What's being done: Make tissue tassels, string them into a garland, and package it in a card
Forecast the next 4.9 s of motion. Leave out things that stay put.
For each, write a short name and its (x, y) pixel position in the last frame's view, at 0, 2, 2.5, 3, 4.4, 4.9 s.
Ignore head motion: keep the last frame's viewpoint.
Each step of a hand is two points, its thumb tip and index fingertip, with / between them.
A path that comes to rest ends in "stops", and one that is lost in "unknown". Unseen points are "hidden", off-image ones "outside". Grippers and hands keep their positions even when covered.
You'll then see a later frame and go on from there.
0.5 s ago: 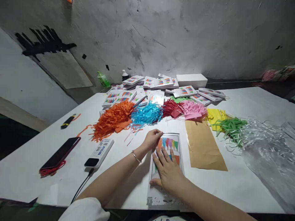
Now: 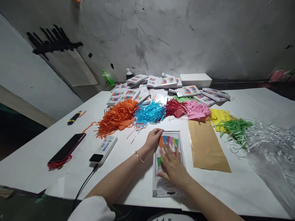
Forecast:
packaged tassel garland card: (168, 163) (164, 174) (163, 168) (162, 164) (170, 171) (143, 182)
left hand: (164, 129)/(164, 131) (155, 155)/(158, 149) unknown

